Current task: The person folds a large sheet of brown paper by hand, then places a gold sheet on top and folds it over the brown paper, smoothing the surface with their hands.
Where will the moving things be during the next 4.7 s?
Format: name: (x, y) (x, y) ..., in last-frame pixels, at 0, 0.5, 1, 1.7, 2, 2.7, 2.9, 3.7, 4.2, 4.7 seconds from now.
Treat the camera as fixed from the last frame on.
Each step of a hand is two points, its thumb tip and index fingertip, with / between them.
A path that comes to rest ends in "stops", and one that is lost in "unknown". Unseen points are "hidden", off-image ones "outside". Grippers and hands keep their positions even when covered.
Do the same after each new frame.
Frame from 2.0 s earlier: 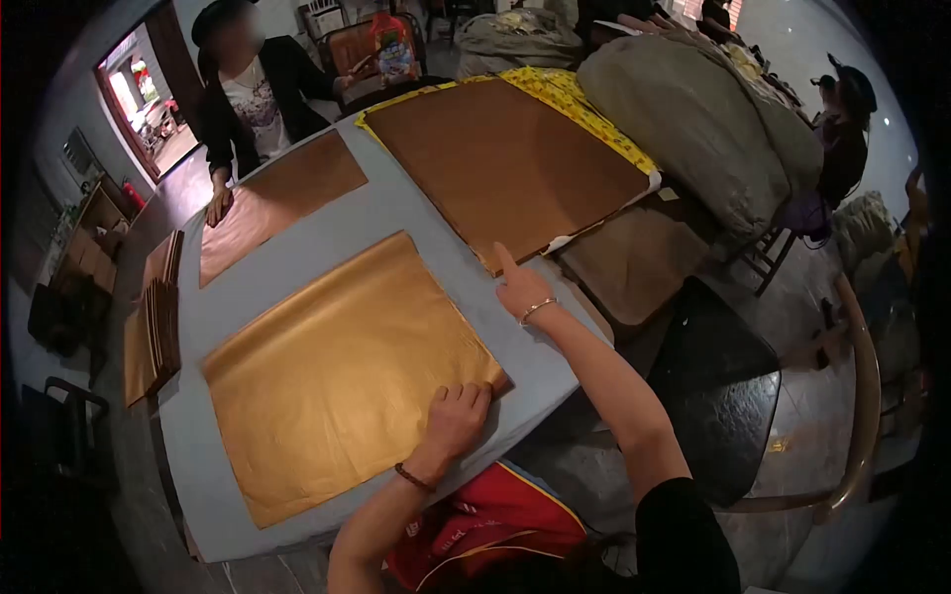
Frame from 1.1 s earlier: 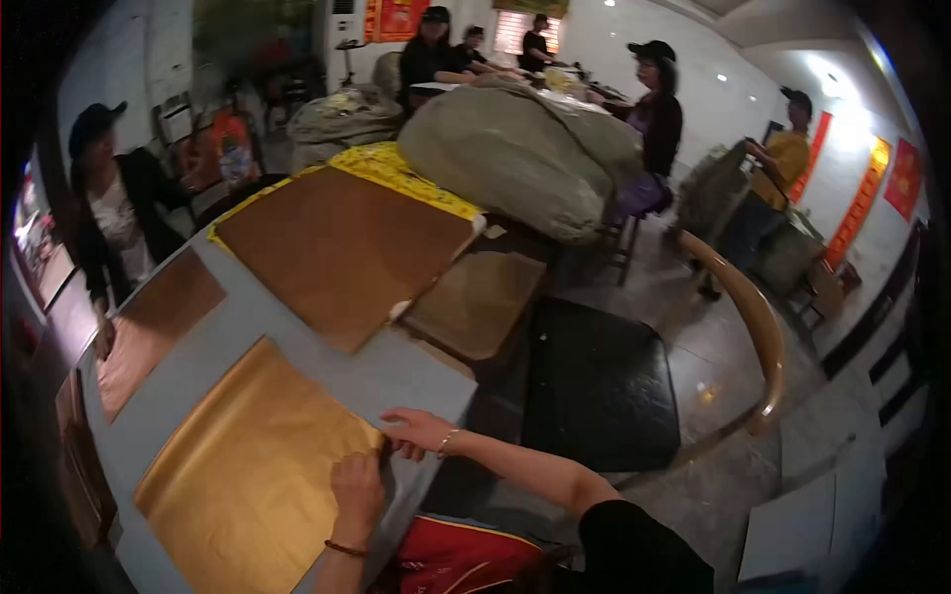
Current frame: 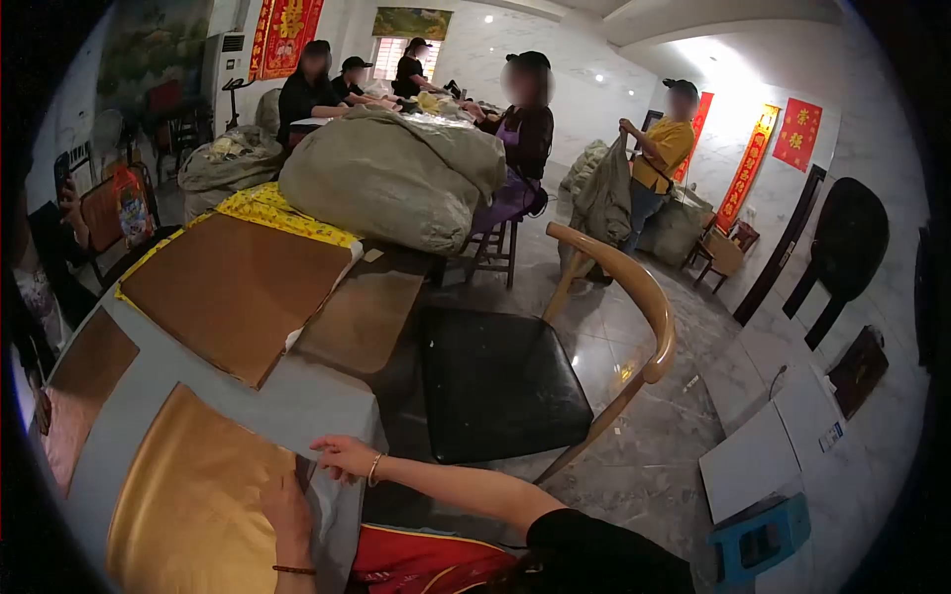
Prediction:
gold paper sheet: (196, 502) (189, 511) (193, 519) (191, 529) (189, 527) (193, 535) (194, 532) (206, 512) stops
right hand: (320, 460)/(311, 450) (326, 447)/(317, 439) (320, 458)/(315, 455) (279, 395)/(262, 367) (282, 394)/(267, 376) (297, 451)/(290, 443) (300, 452)/(292, 442) (302, 447)/(298, 441) (305, 451)/(300, 442) (306, 457)/(302, 449)

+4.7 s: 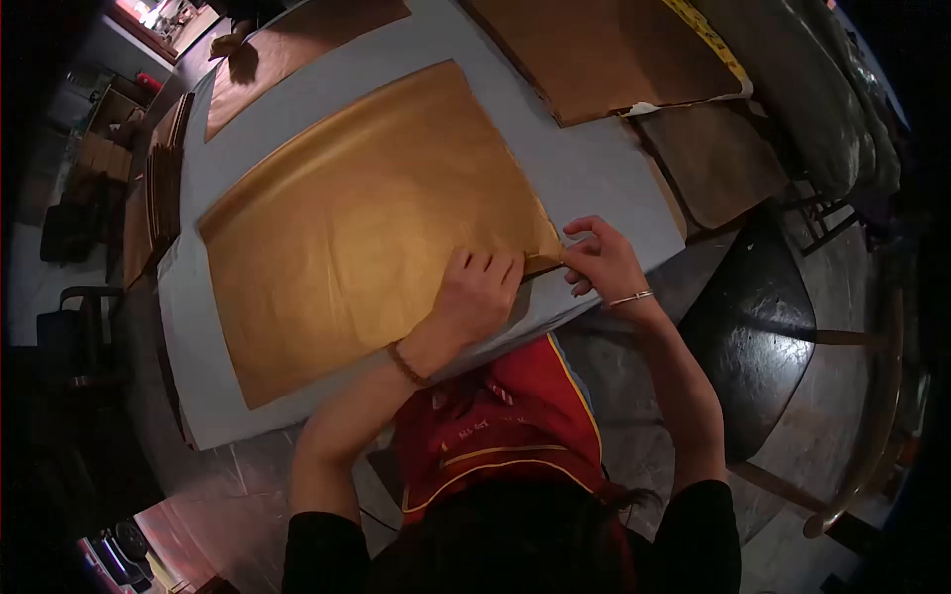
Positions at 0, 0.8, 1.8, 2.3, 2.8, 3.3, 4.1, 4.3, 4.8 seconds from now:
gold paper sheet: (371, 230) (338, 250) (313, 279) (307, 279) (304, 284) (303, 280) (315, 269) stops
left hand: (507, 278)/(519, 252) (295, 368)/(292, 343) (236, 404)/(234, 387) (241, 403)/(241, 392) (237, 404)/(239, 392) (240, 403)/(236, 390) (371, 412)/(327, 359) (371, 411)/(327, 358) (367, 405)/(330, 359)

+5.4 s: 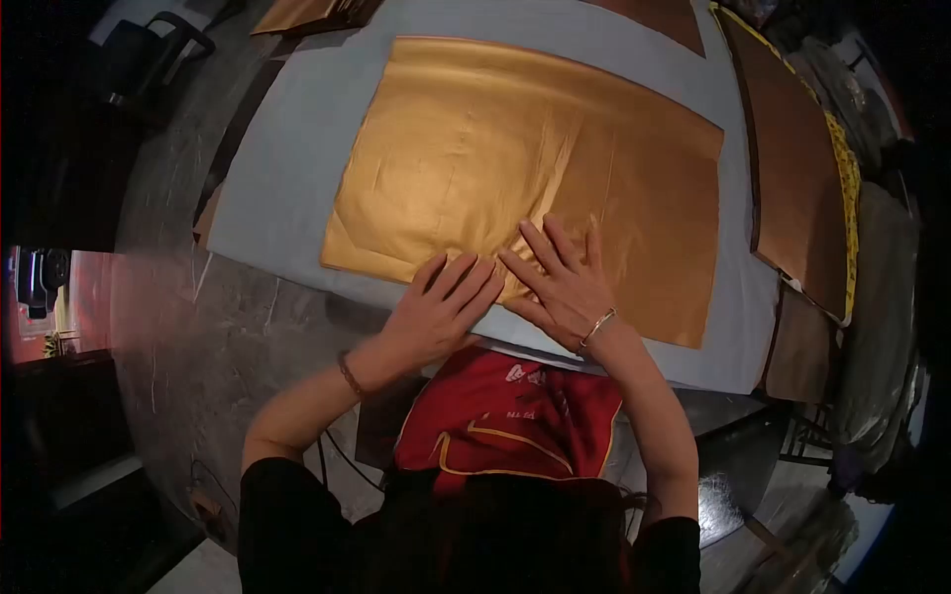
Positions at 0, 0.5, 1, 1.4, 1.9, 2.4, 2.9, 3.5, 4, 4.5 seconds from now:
gold paper sheet: (532, 186) (535, 178) (547, 172) (535, 160) (535, 158) (539, 169) (546, 159) (542, 165) (545, 160) (530, 167)
left hand: (469, 336)/(499, 279) (498, 291)/(510, 231) (506, 218)/(512, 168) (504, 215)/(506, 167) (501, 218)/(505, 166) (500, 218)/(506, 165) (500, 216)/(506, 166) (627, 114)/(603, 73) (433, 55)/(395, 40) (587, 97)/(554, 57)
right hand: (510, 304)/(507, 249) (515, 304)/(511, 254) (538, 270)/(540, 218) (489, 120)/(491, 79) (599, 107)/(603, 79) (696, 126)/(724, 121) (604, 138)/(612, 100) stops

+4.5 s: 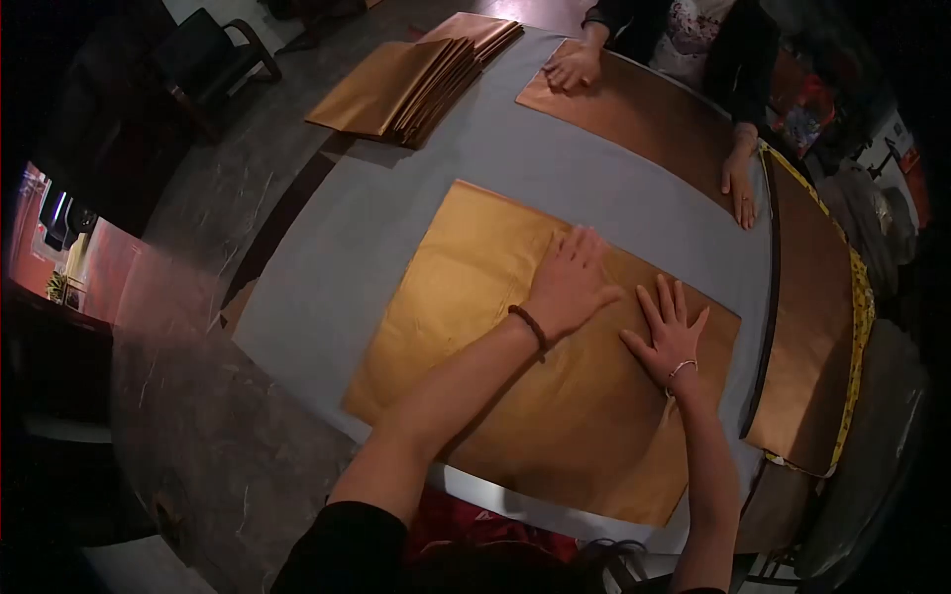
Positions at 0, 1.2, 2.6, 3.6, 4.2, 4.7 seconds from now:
gold paper sheet: (547, 353) (561, 356) (565, 370) (567, 367) (564, 370) (551, 390)
left hand: (619, 292)/(597, 236) (525, 225)/(501, 185) (526, 227)/(502, 187) (526, 225)/(501, 185) (573, 274)/(566, 219) (367, 353)/(337, 320)
right hand: (622, 336)/(642, 289) (623, 336)/(643, 293) (603, 300)/(639, 262) (584, 396)/(604, 351) (656, 451)/(682, 418) (656, 448)/(680, 417)

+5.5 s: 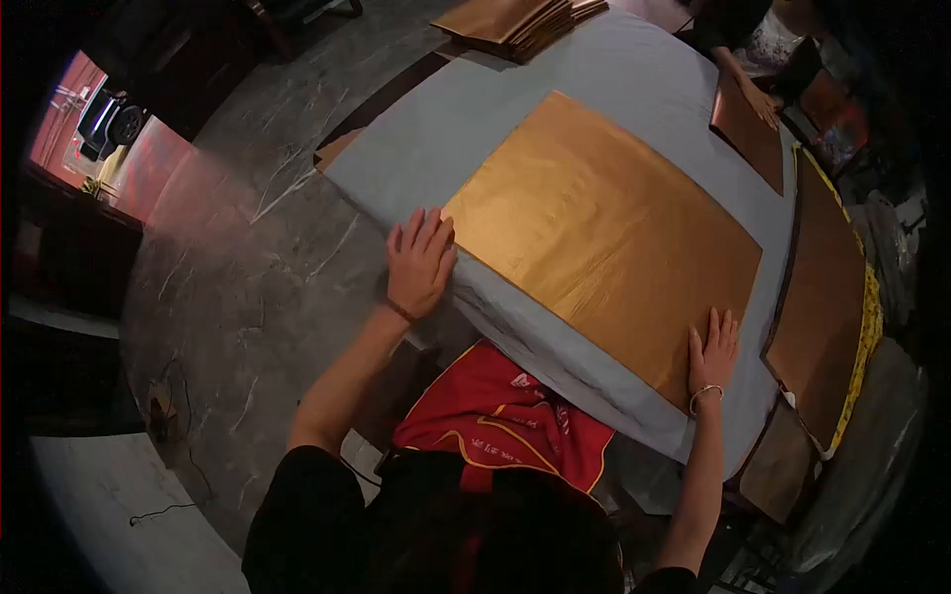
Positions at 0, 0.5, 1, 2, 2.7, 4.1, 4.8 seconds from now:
gold paper sheet: (615, 247) (655, 261) (651, 256) (635, 240) (634, 242) (636, 251) (644, 253)
left hand: (449, 252)/(447, 224) (525, 233)/(530, 196) (640, 178)/(641, 150) (601, 129)/(577, 101) (640, 363)/(667, 328) (622, 357)/(649, 325) (624, 363)/(652, 328)
right hand: (694, 332)/(716, 309) (693, 338)/(715, 316) (693, 338)/(715, 316) (691, 337)/(713, 313) (691, 336)/(715, 312) (726, 354)/(716, 363) (720, 388)/(730, 371)

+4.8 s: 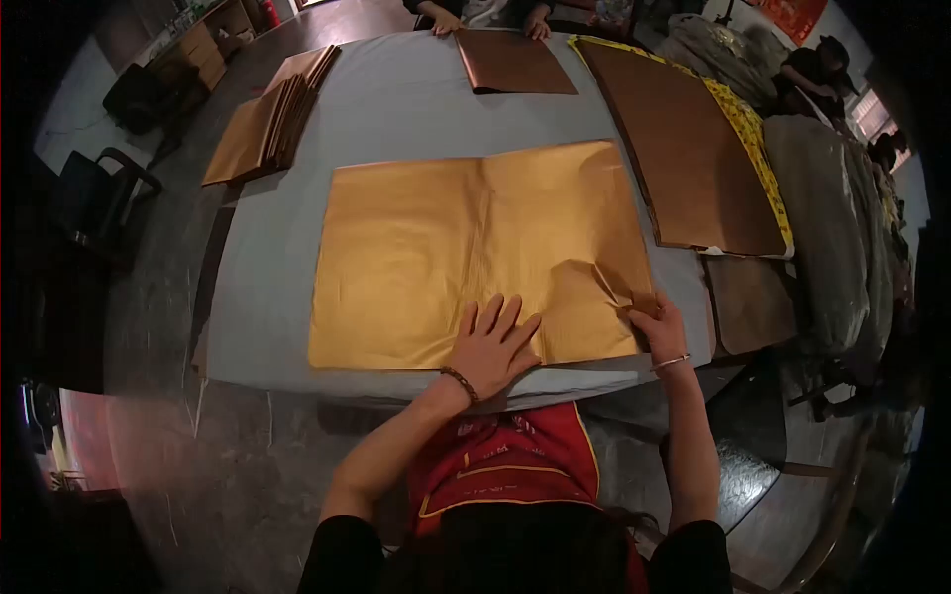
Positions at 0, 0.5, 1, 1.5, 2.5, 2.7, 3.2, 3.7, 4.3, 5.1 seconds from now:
gold paper sheet: (478, 260) (514, 265) (520, 306) (488, 331) (449, 280) (444, 279) (443, 284) (445, 281) (439, 281) (437, 281)
left hand: (531, 358)/(532, 314) (551, 389)/(568, 343) (520, 400)/(551, 362) (440, 426)/(461, 405) (356, 330)/(352, 312) (350, 330)/(336, 306) (350, 346)/(326, 313) (351, 336)/(329, 305) (354, 336)/(336, 306) (352, 336)/(340, 314)
right hand: (631, 311)/(631, 288) (640, 350)/(644, 325) (708, 377)/(685, 354) (629, 307)/(619, 287) (567, 280)/(566, 253) (578, 296)/(579, 268) (575, 301)/(571, 288) (577, 299)/(574, 294) (581, 298)/(579, 297) (575, 295)/(572, 291)

